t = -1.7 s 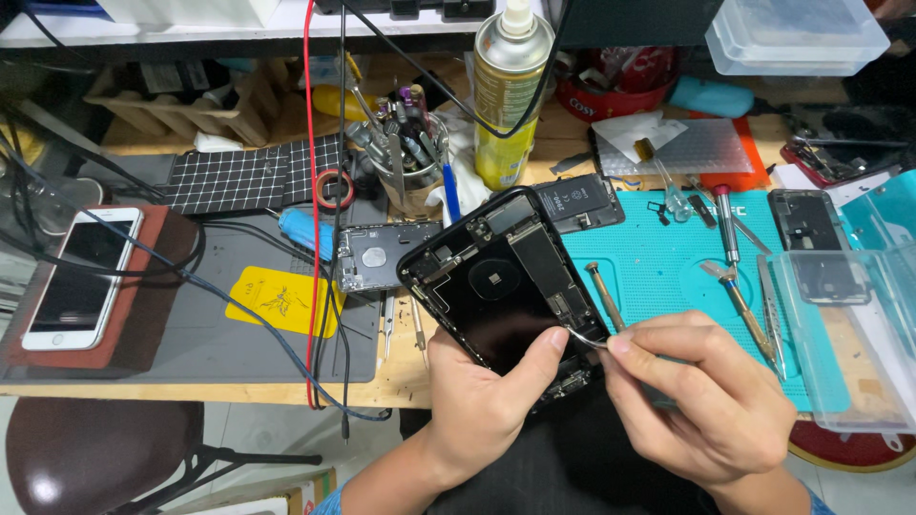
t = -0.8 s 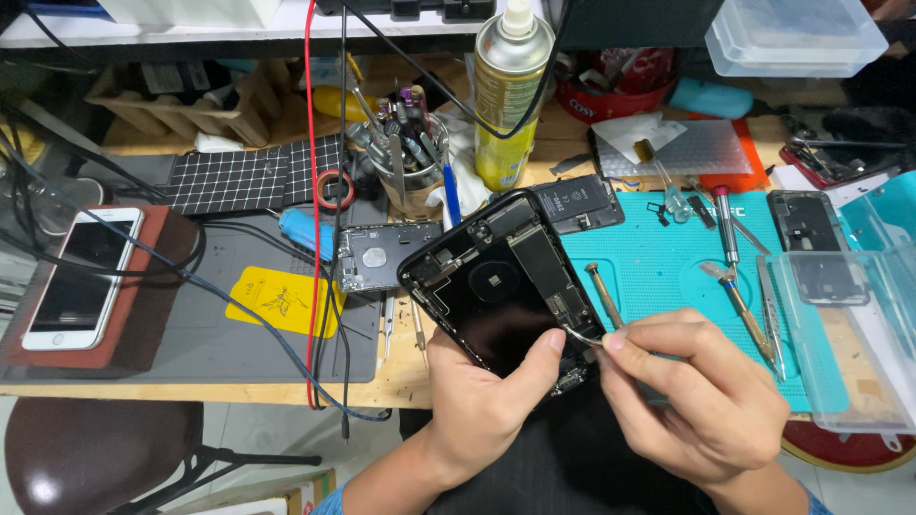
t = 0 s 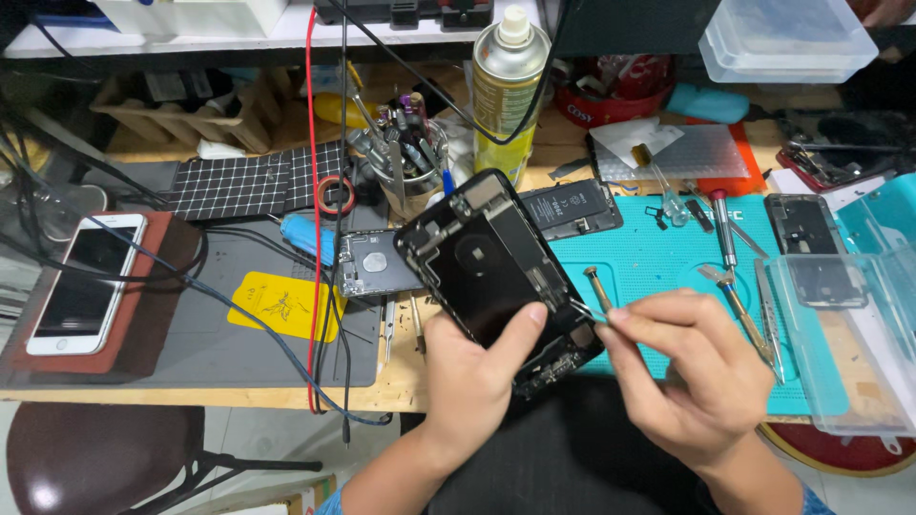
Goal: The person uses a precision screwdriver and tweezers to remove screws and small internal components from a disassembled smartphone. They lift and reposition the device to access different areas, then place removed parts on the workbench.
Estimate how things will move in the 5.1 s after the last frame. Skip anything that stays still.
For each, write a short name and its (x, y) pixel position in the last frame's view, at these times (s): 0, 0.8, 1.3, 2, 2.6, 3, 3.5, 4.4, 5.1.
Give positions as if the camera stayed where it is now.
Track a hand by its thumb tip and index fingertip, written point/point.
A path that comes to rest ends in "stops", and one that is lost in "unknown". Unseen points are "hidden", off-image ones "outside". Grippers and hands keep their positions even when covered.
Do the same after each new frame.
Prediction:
opened black smartphone: (497, 283) (508, 278) (515, 294) (557, 319) (568, 324) (570, 324) (573, 326) (571, 329) (556, 362)
curved metal tweezers: (601, 319) (637, 298) (617, 291) (612, 272) (607, 255) (605, 254) (607, 255) (608, 258) (617, 276)
left hand: (537, 311)/(542, 294) (540, 305)/(556, 283) (541, 303)/(549, 287) (543, 360)/(543, 240) (542, 342)/(543, 259) (541, 343)/(538, 258) (544, 346)/(539, 260) (547, 350)/(541, 263) (519, 409)/(535, 261)
right hand: (604, 322)/(626, 311) (590, 316)/(591, 285) (573, 300)/(576, 303) (596, 276)/(591, 289) (591, 277)/(572, 294) (593, 274)/(558, 286) (594, 275)/(570, 293) (592, 279)/(572, 297) (596, 299)/(589, 322)

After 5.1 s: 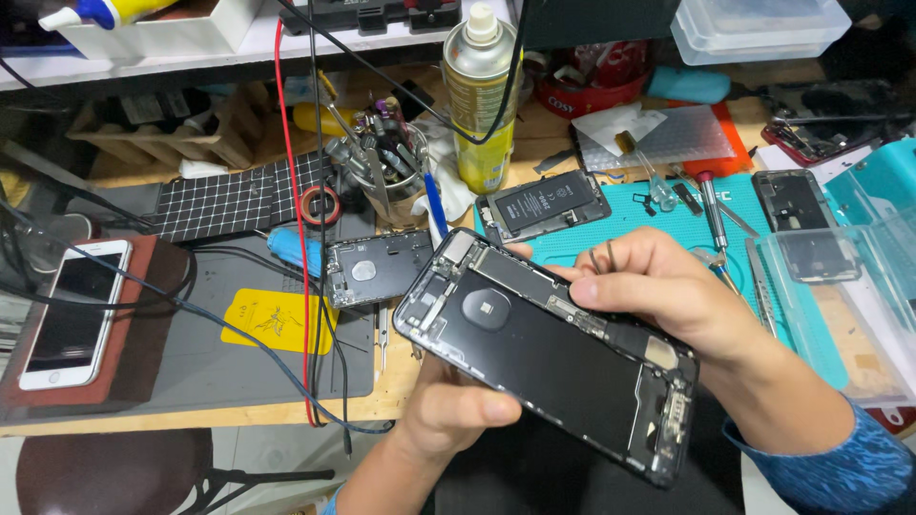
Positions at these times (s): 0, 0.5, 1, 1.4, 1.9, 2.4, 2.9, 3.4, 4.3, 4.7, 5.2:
opened black smartphone: (547, 353) (541, 355) (544, 355) (543, 349) (538, 349) (533, 361) (534, 370) (441, 289) (456, 279) (538, 269) (518, 252)
curved metal tweezers: (603, 262) (612, 269) (617, 270) (609, 262) (659, 344) (667, 385) (671, 398) (663, 361) (649, 303) stops
brown precision screwdriver with blue band: (739, 297) (739, 297) (739, 297) (739, 297) (739, 297) (739, 297) (739, 297) hidden hidden (740, 303) (751, 240)
left hand: (509, 403)/(518, 254) (493, 409)/(523, 242) (493, 405)/(526, 244) (470, 362)/(528, 243) (432, 303)/(549, 274) (443, 301)/(573, 296) (436, 314)/(580, 293) (369, 295)/(441, 222) (417, 263)/(486, 229) (505, 245)/(567, 228) (471, 240)/(567, 222)
right hand: (583, 286)/(579, 310) (579, 298)/(589, 318) (581, 303)/(597, 322) (583, 286)/(576, 310) (581, 350)/(585, 292) (601, 347)/(587, 324) (600, 355)/(587, 337) (627, 291)/(624, 234) (679, 250)/(690, 238) (724, 292)/(748, 281) (774, 223)/(772, 211)

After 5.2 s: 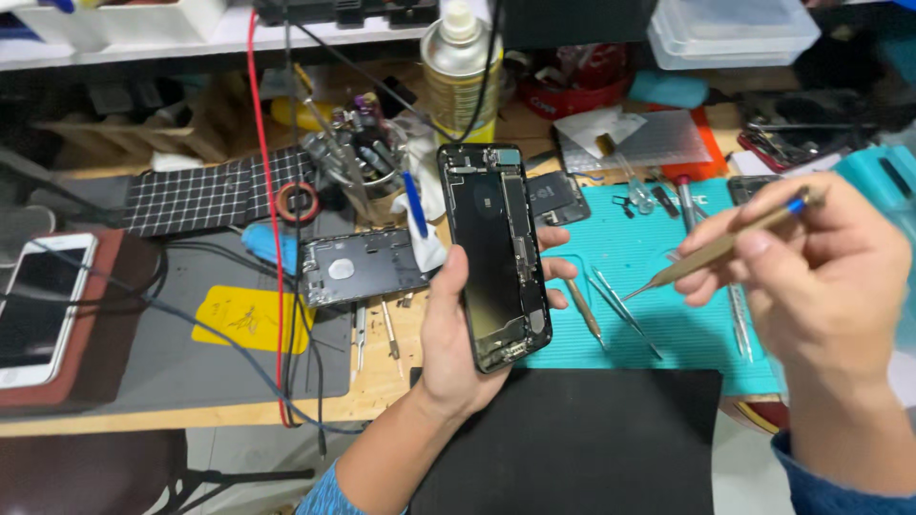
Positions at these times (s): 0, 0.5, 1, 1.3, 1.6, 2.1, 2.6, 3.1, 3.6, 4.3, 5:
opened black smartphone: (495, 255) (471, 274) (473, 278) (477, 281) (478, 283) (472, 285) (468, 282) (458, 273) (472, 280) (471, 284) (470, 290)
brown precision screwdriver with blue band: (720, 249) (615, 290) (615, 296) (608, 302) (603, 306) (599, 307) (581, 308) (689, 238) (686, 253) (664, 282) (606, 312)
left hand: (449, 241)/(544, 226) (433, 283)/(529, 249) (439, 295)/(527, 252) (456, 313)/(518, 253) (466, 328)/(520, 256) (457, 328)/(516, 260) (450, 320)/(515, 261) (461, 264)/(484, 233) (489, 276)/(488, 247) (501, 285)/(494, 252) (475, 284)/(493, 283)
right hand: (741, 233)/(739, 221) (634, 290)/(651, 266) (629, 300)/(648, 275) (601, 309)/(604, 292) (581, 315)/(597, 291) (580, 309)/(594, 292) (570, 317)/(580, 296) (671, 235)/(689, 223) (668, 245)/(686, 229) (666, 267)/(676, 255) (603, 315)/(614, 295)

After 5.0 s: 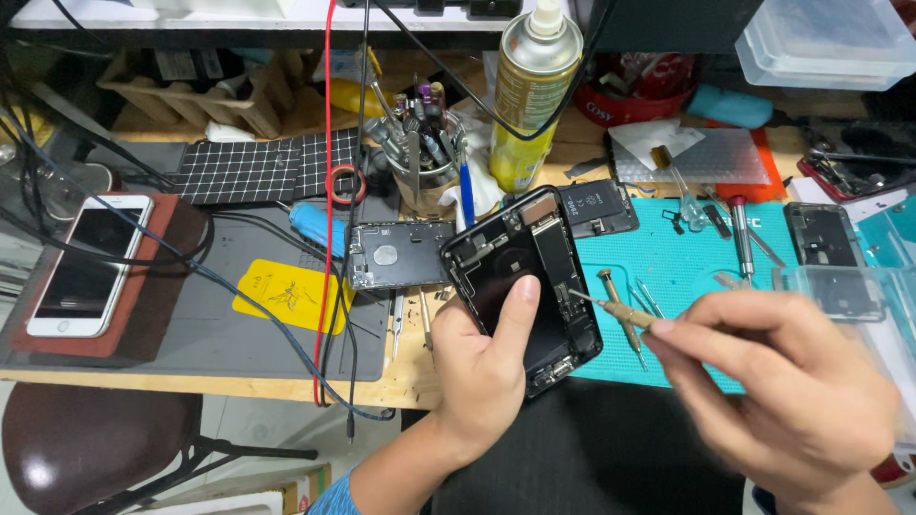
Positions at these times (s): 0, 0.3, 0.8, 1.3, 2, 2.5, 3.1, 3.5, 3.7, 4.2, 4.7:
opened black smartphone: (521, 290) (523, 289) (520, 284) (517, 277) (509, 278) (509, 280) (510, 283) (520, 290) (519, 292) (561, 320) (585, 317)
brown precision screwdriver with blue band: (658, 328) (642, 332) (622, 320) (600, 304) (594, 304) (607, 308) (687, 287) (654, 289) (624, 292) (627, 262) (700, 272)
left hand: (528, 286)/(545, 287) (533, 292)/(546, 306) (533, 292)/(544, 296) (524, 280)/(531, 289) (517, 281)/(524, 285) (517, 282)/(523, 287) (523, 260)/(522, 238) (538, 270)/(539, 246) (541, 270)/(540, 252) (548, 376)/(561, 247) (498, 300)/(566, 261)
right hand: (660, 330)/(678, 311) (652, 338)/(656, 324) (637, 331)/(645, 319) (614, 314)/(616, 305) (596, 316)/(616, 304) (600, 319)/(619, 301) (660, 284)/(697, 248) (607, 294)/(606, 273) (579, 305)/(584, 294) (606, 287)/(584, 285) (639, 314)/(636, 265)

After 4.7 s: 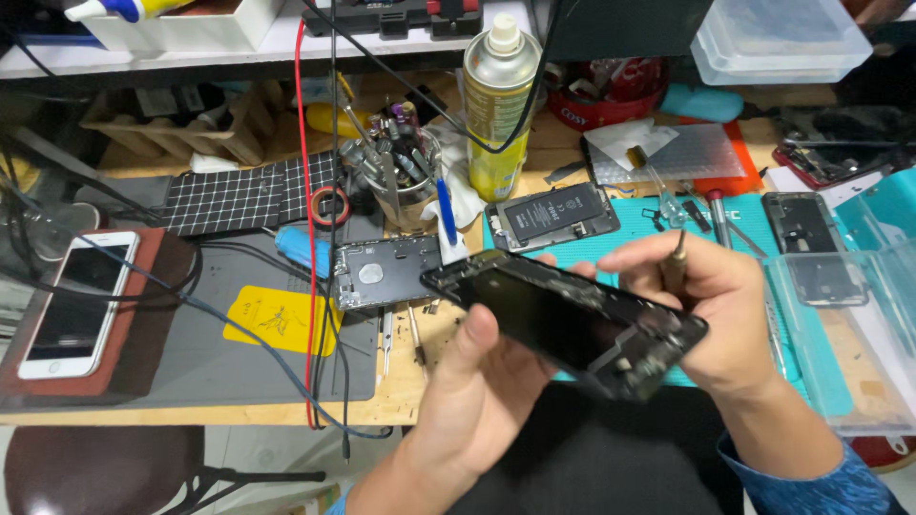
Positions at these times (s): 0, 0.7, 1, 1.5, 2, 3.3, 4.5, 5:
opened black smartphone: (565, 322) (582, 351) (590, 356) (597, 366) (597, 367) (600, 368) (590, 361) (588, 361)
brown precision screwdriver with blue band: (676, 269) (705, 315) (704, 318) (708, 320) (702, 315) (716, 319) (712, 326) (712, 325)
left hand: (476, 312)/(545, 267) (544, 364)/(558, 283) (575, 386)/(546, 288) (594, 412)/(542, 288) (596, 422)/(543, 289) (597, 418)/(544, 288) (568, 387)/(559, 299) (567, 386)/(555, 296)
right hand: (620, 315)/(614, 267) (629, 346)/(634, 311) (638, 346)/(631, 319) (637, 347)/(635, 322) (652, 339)/(634, 312) (638, 338)/(637, 316) (622, 352)/(629, 323) (625, 355)/(627, 322)

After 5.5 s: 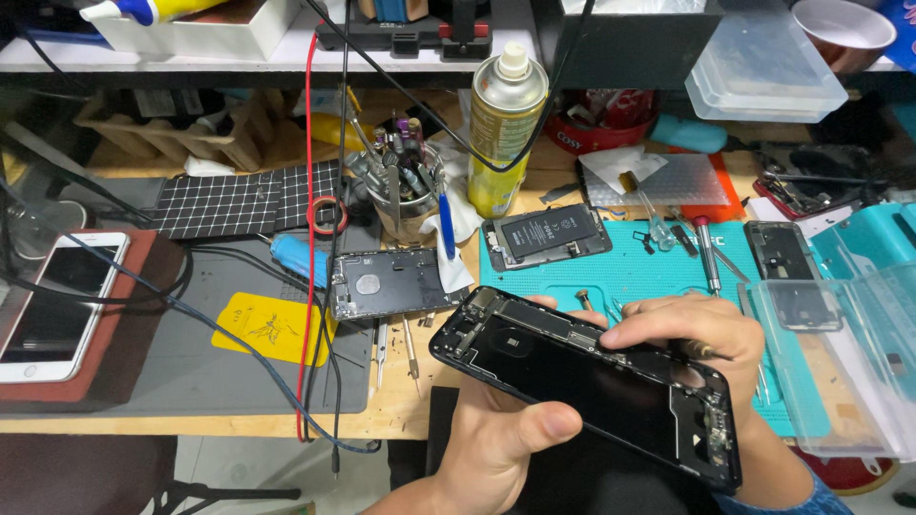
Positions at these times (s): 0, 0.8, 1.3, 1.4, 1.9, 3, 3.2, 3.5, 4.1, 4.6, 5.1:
opened black smartphone: (587, 383) (589, 372) (590, 375) (592, 376) (590, 377) (481, 294) (519, 285) (578, 266) (549, 279) (555, 280) (553, 329)
brown precision screwdriver with blue band: (693, 349) (689, 336) (689, 335) (690, 336) (695, 335) (775, 243) (739, 244) (696, 228) (627, 202) (653, 237) (640, 269)
small black SIM tray: (643, 240) (643, 240) (643, 240) (643, 240) (643, 240) (643, 240) (643, 240) (643, 240) (623, 247) (602, 253) (576, 281)
left hand: (574, 415)/(558, 311) (576, 397)/(573, 305) (572, 401)/(566, 304) (574, 402)/(563, 302) (577, 410)/(569, 305) (497, 289)/(494, 264) (532, 283)/(530, 259) (593, 260)/(589, 237) (554, 266)/(523, 188) (573, 263)/(575, 248) (563, 278)/(575, 282)
right hand: (620, 368)/(617, 335) (615, 345)/(618, 317) (609, 350)/(620, 318) (609, 350)/(620, 319) (617, 343)/(629, 311) (744, 248)/(744, 243) (723, 253)/(731, 247) (683, 243)/(694, 240) (634, 233)/(648, 213) (615, 255)/(620, 250) (601, 292)/(586, 275)

